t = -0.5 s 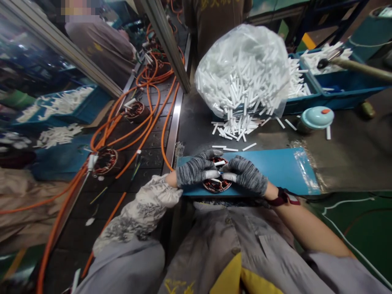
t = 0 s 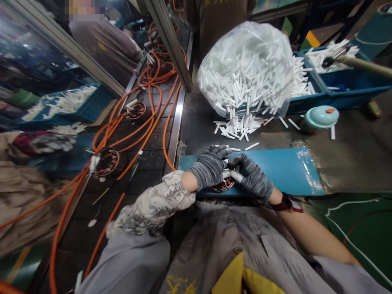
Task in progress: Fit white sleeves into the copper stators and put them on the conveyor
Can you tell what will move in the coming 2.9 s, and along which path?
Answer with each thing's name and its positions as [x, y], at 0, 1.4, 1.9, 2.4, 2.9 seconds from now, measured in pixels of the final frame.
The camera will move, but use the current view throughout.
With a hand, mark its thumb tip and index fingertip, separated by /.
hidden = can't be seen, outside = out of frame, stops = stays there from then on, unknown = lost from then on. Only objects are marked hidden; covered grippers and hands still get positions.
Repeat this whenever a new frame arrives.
copper stator with orange cable: [223, 177] [214, 169] [209, 160] stops
white sleeve: [284, 123] [284, 123] [284, 123] [282, 122] [252, 158]
left hand: [231, 175]/[230, 164] [215, 184]/[220, 163] [220, 175]/[215, 153] [206, 169]/[212, 165] [209, 168]/[214, 164]
right hand: [230, 171]/[231, 165] [213, 186]/[213, 173] [225, 163]/[228, 171] [275, 128]/[277, 125] [252, 157]/[253, 152]

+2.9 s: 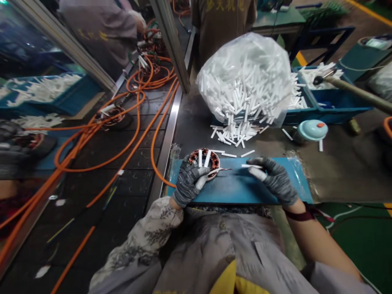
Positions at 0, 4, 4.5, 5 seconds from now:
right hand: [249, 165]/[249, 160] [241, 183]/[235, 177] unknown

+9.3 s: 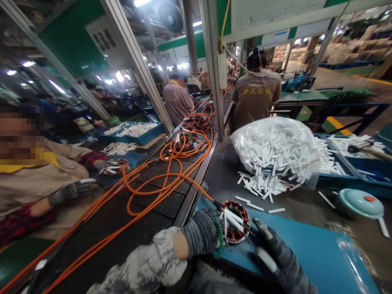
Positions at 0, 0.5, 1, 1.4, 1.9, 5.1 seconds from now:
copper stator with orange cable: hidden [231, 224] [230, 228] [234, 229] [235, 227] [238, 228]
right hand: [260, 248]/[256, 226] [252, 233]/[240, 222] [236, 236]/[231, 227] [237, 225]/[239, 230] [240, 225]/[237, 225] [241, 228]/[235, 222]

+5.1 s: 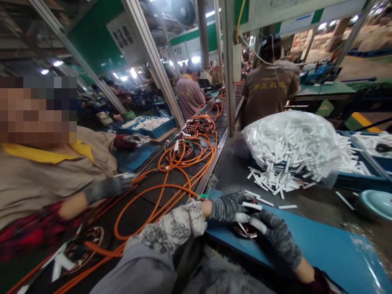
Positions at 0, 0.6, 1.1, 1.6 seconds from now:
copper stator with orange cable: [247, 219] [255, 226] [248, 213] [247, 202]
left hand: [250, 222]/[258, 212] [268, 229]/[265, 206] [241, 223]/[249, 200] [225, 230]/[234, 208]
right hand: [251, 219]/[244, 213] [270, 226]/[268, 217] [323, 197]/[322, 193] unknown

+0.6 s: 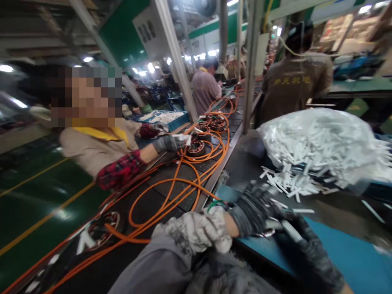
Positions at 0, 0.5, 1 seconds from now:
copper stator with orange cable: [265, 222] [258, 209] [258, 198]
left hand: [278, 227]/[276, 204] [249, 219]/[260, 197] [234, 223]/[245, 202]
right hand: [280, 225]/[278, 216] [343, 201]/[342, 197] unknown

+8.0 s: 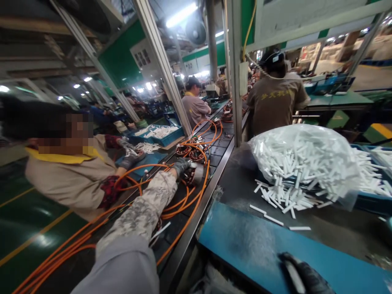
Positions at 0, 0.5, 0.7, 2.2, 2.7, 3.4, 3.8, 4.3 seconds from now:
copper stator with orange cable: [194, 173] [256, 231] [247, 227] [254, 231] stops
left hand: [201, 160]/[197, 161] [255, 241]/[265, 219] [235, 206]/[246, 198] [257, 229]/[253, 224] [255, 229]/[251, 226] [257, 234]/[248, 230] [258, 243]/[251, 233] [261, 238]/[249, 231]

